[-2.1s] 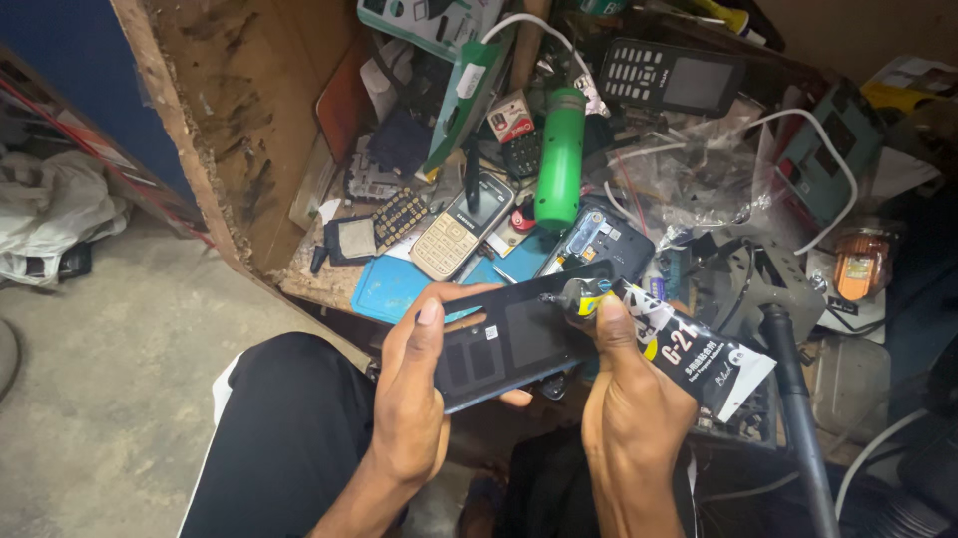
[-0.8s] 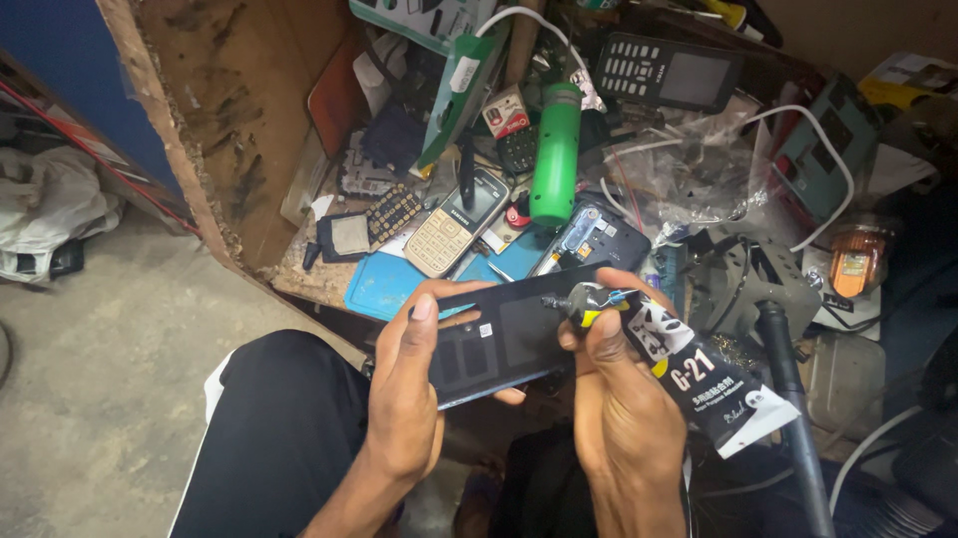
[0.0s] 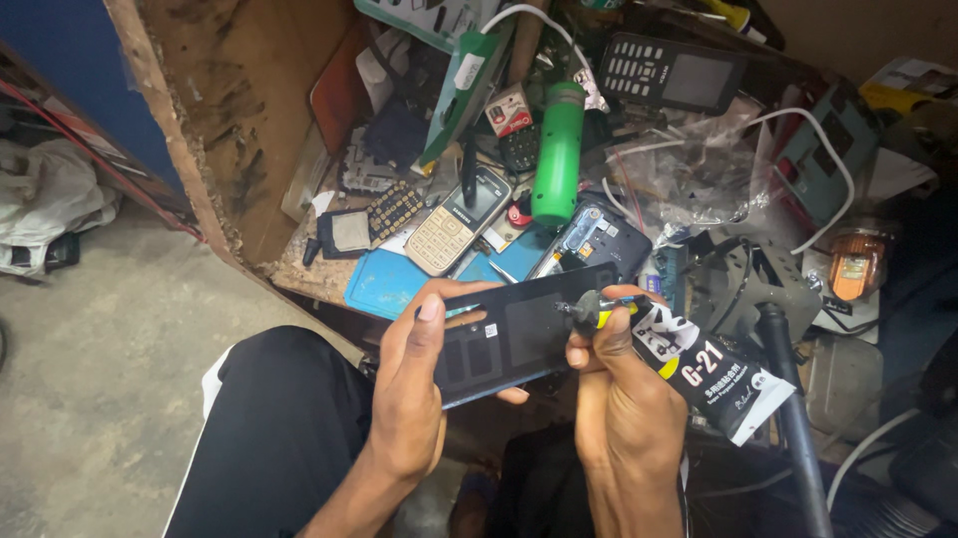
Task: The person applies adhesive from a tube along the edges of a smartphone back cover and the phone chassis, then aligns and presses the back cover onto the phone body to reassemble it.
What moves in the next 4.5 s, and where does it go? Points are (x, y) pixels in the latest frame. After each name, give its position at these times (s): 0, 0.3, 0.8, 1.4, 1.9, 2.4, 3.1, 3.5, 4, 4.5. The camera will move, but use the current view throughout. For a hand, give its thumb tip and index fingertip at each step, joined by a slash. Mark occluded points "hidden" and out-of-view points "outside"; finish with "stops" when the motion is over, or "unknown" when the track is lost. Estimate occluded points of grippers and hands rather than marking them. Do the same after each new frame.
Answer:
dark blue smartphone back cover: (516, 335) (516, 336) (519, 337) (512, 336) (516, 340) (525, 352) (527, 355) (531, 350) (513, 339) (515, 342)
black and white G-21 adhesive tube: (695, 363) (694, 363) (696, 363) (700, 358) (690, 357) (681, 359) (684, 355) (692, 352) (663, 368) (595, 379)
left hand: (424, 295)/(499, 300) (426, 296)/(499, 301) (430, 299)/(501, 300) (423, 292)/(494, 300) (429, 294)/(496, 300) (445, 304)/(510, 314) (450, 309)/(513, 325) (454, 304)/(515, 315) (424, 303)/(496, 297) (414, 306)/(496, 300)
right hand: (620, 310)/(617, 290) (622, 311)/(619, 294) (624, 309)/(623, 292) (613, 310)/(619, 289) (615, 299)/(620, 279) (620, 290)/(630, 297) (617, 288)/(627, 293) (624, 283)/(639, 288) (582, 306)/(584, 272) (555, 310)/(557, 290)

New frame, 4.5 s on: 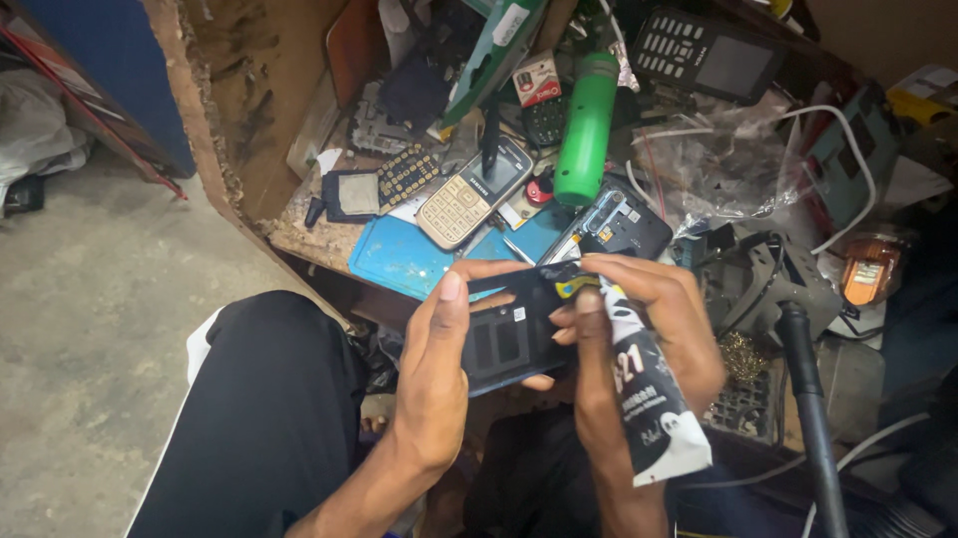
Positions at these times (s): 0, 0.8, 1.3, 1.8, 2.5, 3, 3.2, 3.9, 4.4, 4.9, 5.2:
dark blue smartphone back cover: (543, 320) (538, 319) (531, 321) (532, 319) (531, 321) (536, 320) (534, 319) (542, 330) (523, 317) (507, 303) (494, 308)
black and white G-21 adhesive tube: (629, 363) (671, 375) (674, 358) (678, 357) (680, 354) (654, 384) (660, 392) (595, 409) (677, 397) (664, 366) (677, 360)
left hand: (441, 275)/(522, 275) (430, 274)/(516, 276) (422, 271)/(510, 274) (425, 274)/(504, 275) (425, 276)/(509, 276) (426, 276)/(503, 276) (413, 283)/(479, 285) (426, 289)/(488, 303) (414, 272)/(463, 267) (396, 276)/(440, 276) (399, 296)/(444, 279)
right hand: (590, 289)/(593, 269) (621, 294)/(636, 270) (635, 283)/(651, 259) (633, 286)/(648, 261) (617, 272)/(627, 238) (598, 303)/(616, 268) (597, 307)/(612, 271) (550, 316)/(557, 288) (616, 313)/(632, 286) (602, 310)/(611, 281) (609, 311)/(625, 273)

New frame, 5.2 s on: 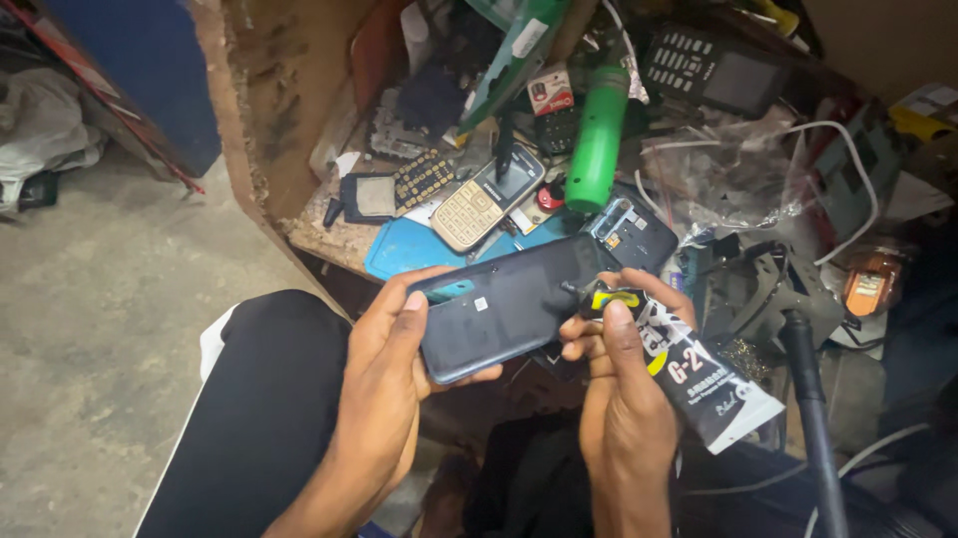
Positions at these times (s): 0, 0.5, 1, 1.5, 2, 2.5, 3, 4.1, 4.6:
dark blue smartphone back cover: (506, 306) (489, 287) (496, 277) stops
black and white G-21 adhesive tube: (684, 360) (686, 363) (698, 366) (677, 318) (642, 260) (617, 282) (623, 283) (668, 258) (672, 341)
left hand: (417, 291)/(460, 276) (454, 316)/(394, 238) (469, 308)/(396, 199) (589, 320)/(584, 256) (690, 261)/(641, 253) (633, 267)/(577, 280) (653, 262)/(614, 251) (644, 257)/(618, 249) (653, 316)/(671, 305)
right hand: (619, 311)/(635, 276) (654, 311)/(631, 280) (661, 312)/(644, 282) (596, 308)/(599, 311) (631, 296)/(596, 299) (631, 276)/(600, 292) (632, 280)/(610, 324) (646, 284)/(638, 266) (603, 330)/(607, 315)

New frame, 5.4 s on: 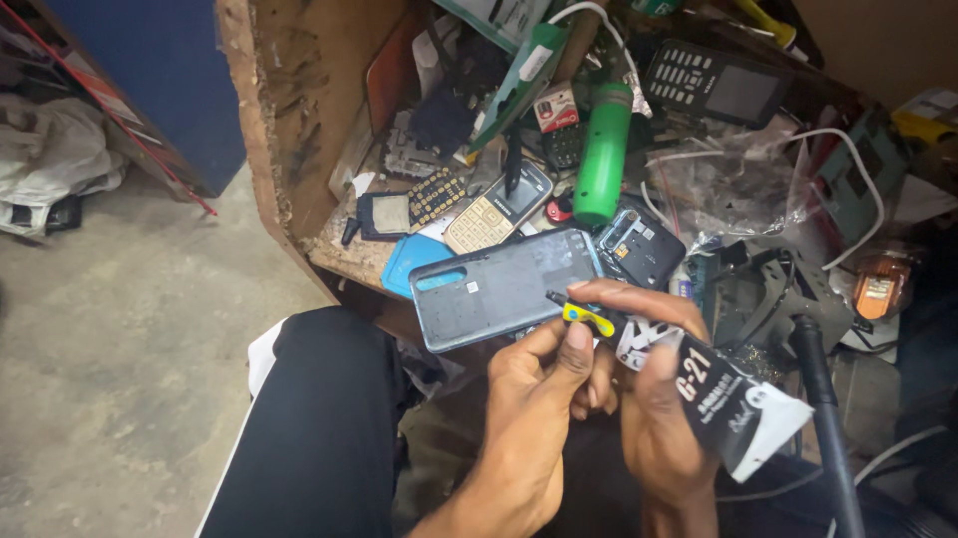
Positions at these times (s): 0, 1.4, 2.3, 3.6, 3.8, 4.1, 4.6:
black and white G-21 adhesive tube: (689, 372) (689, 368) (690, 369) (597, 350) (611, 339) (620, 349) (613, 332)
left hand: (583, 326)/(611, 354) (618, 333)/(610, 339) (620, 333)/(608, 338) (584, 303)/(585, 285) (600, 323)/(595, 306) (608, 326)/(607, 312) (609, 328)/(592, 303)
right hand: (673, 357)/(621, 302) (676, 337)/(668, 323) (678, 332)/(667, 322) (648, 397)/(606, 274) (660, 403)/(612, 280) (653, 410)/(607, 264) (635, 395)/(606, 287)

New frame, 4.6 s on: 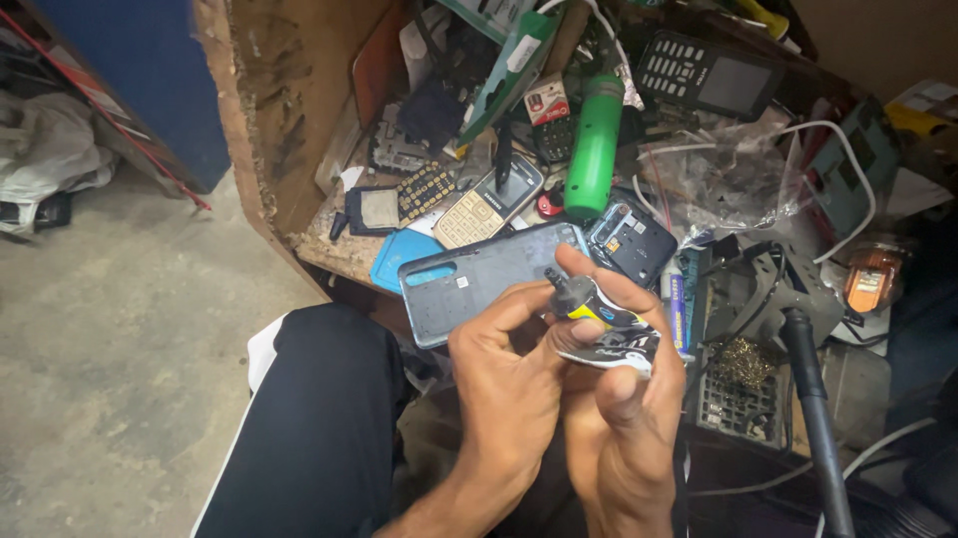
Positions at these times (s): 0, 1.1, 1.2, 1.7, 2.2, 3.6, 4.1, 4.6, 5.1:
dark blue smartphone back cover: (495, 284) (495, 284) (495, 284) (496, 286) (503, 286) (516, 283) (516, 281) (521, 285) (525, 289)
black and white G-21 adhesive tube: (606, 326) (638, 318) (639, 318) (628, 322) (631, 323) (636, 328) (633, 328) (635, 330) (590, 338)
left hand: (602, 321)/(585, 297) (598, 336)/(594, 301) (572, 335)/(573, 316) (425, 313)/(373, 275) (411, 298)/(395, 290) (417, 264)/(455, 246) (416, 264)/(454, 250) (421, 270)/(457, 249) (426, 271)/(466, 255)
right hand: (628, 387)/(599, 281) (604, 329)/(631, 275) (612, 331)/(636, 276) (599, 332)/(609, 294) (604, 327)/(611, 296) (609, 322)/(623, 302) (607, 323)/(619, 306) (606, 321)/(622, 312) (566, 337)/(580, 332)

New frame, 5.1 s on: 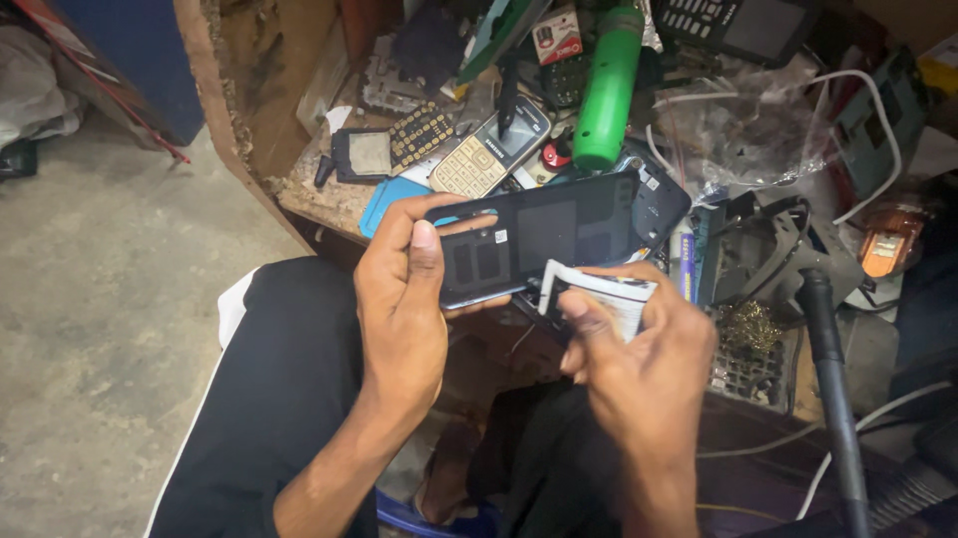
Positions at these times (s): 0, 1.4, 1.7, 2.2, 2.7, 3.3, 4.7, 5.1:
dark blue smartphone back cover: (528, 241) (527, 244) (529, 243) (527, 246) (528, 248) (515, 248) (504, 247) (504, 246)
black and white G-21 adhesive tube: (594, 299) (536, 312) (527, 316) (584, 307) (620, 299) (686, 298) (660, 297) (687, 295)
left hand: (421, 218)/(465, 205) (426, 220)/(467, 210) (429, 222)/(467, 211) (425, 222)/(467, 210) (422, 219)/(467, 210) (407, 213)/(451, 203) (394, 212)/(438, 200) (395, 211)/(439, 200)
right hand: (569, 297)/(583, 292) (510, 315)/(521, 307) (498, 321)/(513, 315) (557, 310)/(571, 305) (594, 296)/(612, 291) (657, 284)/(677, 286) (626, 293)/(644, 290) (657, 289)/(671, 290)

